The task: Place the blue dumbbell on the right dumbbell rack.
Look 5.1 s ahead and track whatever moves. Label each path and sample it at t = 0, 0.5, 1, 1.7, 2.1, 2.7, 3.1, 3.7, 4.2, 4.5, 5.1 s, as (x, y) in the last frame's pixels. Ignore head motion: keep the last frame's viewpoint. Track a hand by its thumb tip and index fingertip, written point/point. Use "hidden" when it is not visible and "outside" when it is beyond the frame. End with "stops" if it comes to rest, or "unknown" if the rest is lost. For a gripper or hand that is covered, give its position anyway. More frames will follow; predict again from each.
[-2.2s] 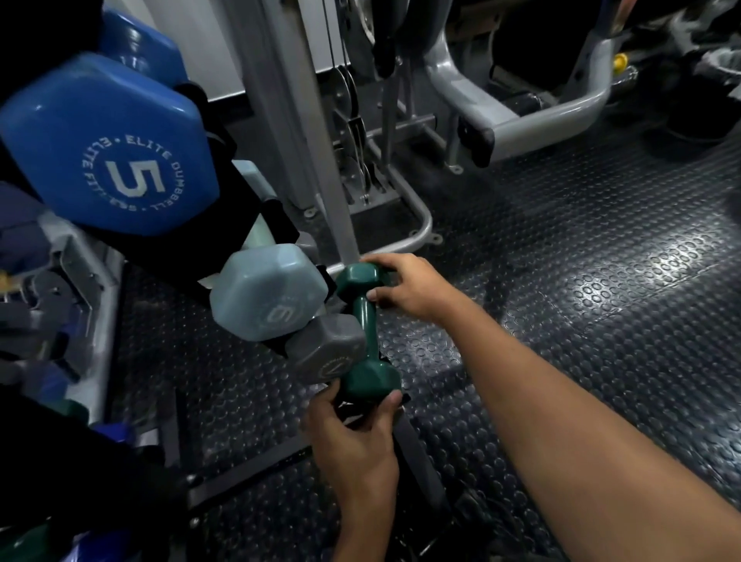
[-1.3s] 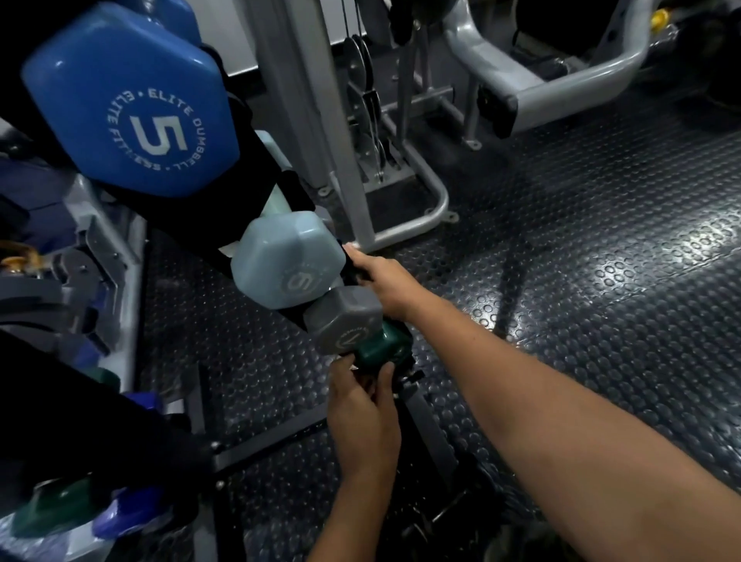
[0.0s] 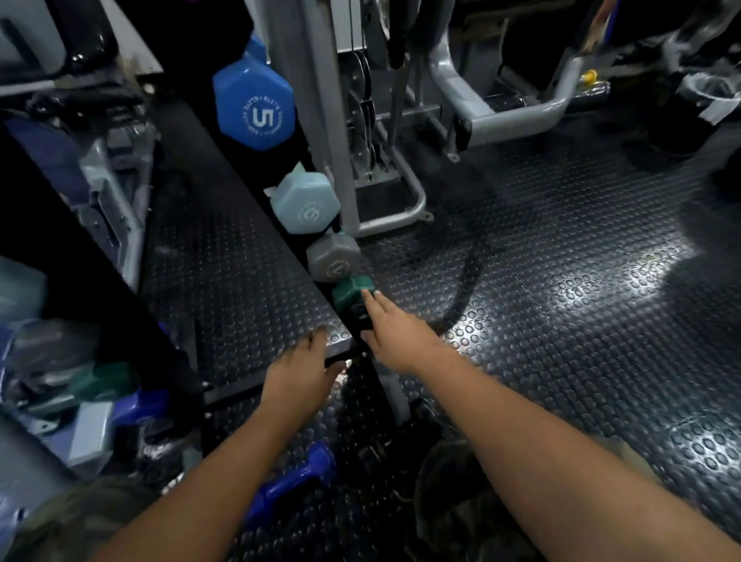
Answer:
dark blue dumbbell: (289, 483) (289, 483) (289, 483) (295, 483) (296, 486) (284, 420) (361, 345) (381, 315) (377, 298) (371, 293) (367, 291)
left hand: (345, 362)/(323, 331) (280, 417)/(255, 390) (274, 455)/(251, 429) (279, 492)/(260, 461) (273, 501)/(262, 478) (257, 443)/(243, 416) (342, 377)/(331, 362) (377, 338)/(353, 328) (382, 316)/(368, 318) (377, 310)/(372, 312) (379, 324)/(367, 327)
right hand: (365, 331)/(367, 289) (320, 413)/(316, 369) (314, 452)/(304, 409) (310, 480)/(311, 440) (317, 471)/(318, 443) (306, 417)/(314, 394) (392, 336)/(395, 325) (416, 302)/(411, 283) (395, 275)/(388, 264) (370, 266)/(371, 243) (389, 280)/(379, 248)

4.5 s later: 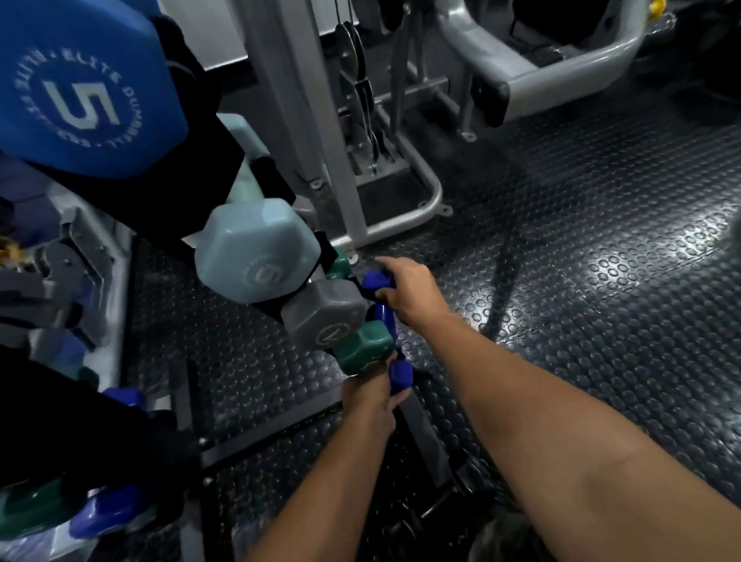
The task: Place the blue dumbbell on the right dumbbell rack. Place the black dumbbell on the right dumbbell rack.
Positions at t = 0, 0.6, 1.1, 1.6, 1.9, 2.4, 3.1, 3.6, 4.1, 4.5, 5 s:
dark blue dumbbell: (387, 324) (381, 322) (382, 343) (375, 337) stops
black dumbbell: (438, 501) (438, 501) (438, 501) (438, 501) (438, 501) (444, 501) (438, 410) (409, 348) (403, 342) (399, 346) (395, 339)
left hand: (397, 354)/(390, 355) (401, 375)/(385, 375) (384, 385)/(361, 390) (403, 442)/(369, 421) (420, 484)/(390, 445) (443, 546)/(412, 490) (440, 457)/(418, 430) (422, 383)/(413, 383) (413, 381)/(405, 375) (401, 392)/(408, 387) (394, 393)/(401, 396)
right hand: (382, 294)/(381, 264) (408, 309)/(391, 268) (381, 310)/(365, 288) (469, 389)/(440, 359) (471, 476)/(453, 435) (476, 517)/(457, 444) (451, 401)/(458, 375) (416, 322)/(404, 299) (424, 327)/(413, 302) (415, 321)/(404, 303) (411, 328)/(402, 293)

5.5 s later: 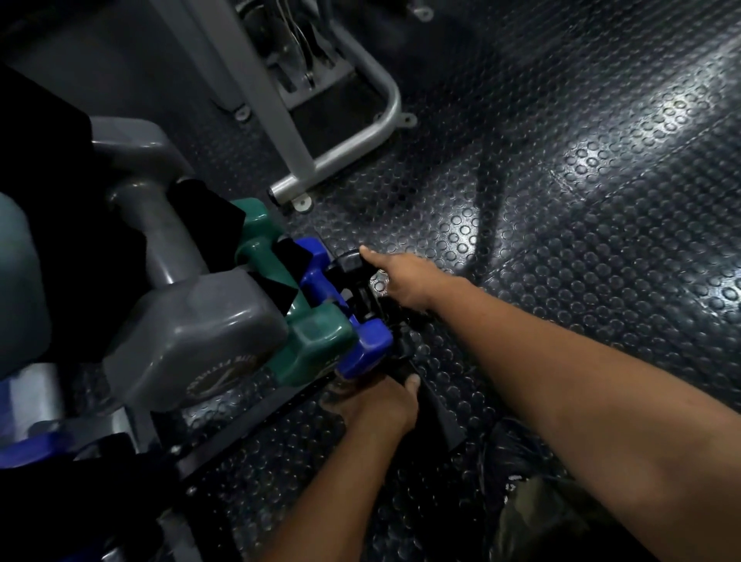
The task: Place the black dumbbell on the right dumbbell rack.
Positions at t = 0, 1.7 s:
left hand: (410, 375)/(360, 370) (414, 372)/(385, 322)
right hand: (394, 281)/(361, 244) (357, 283)/(354, 258)

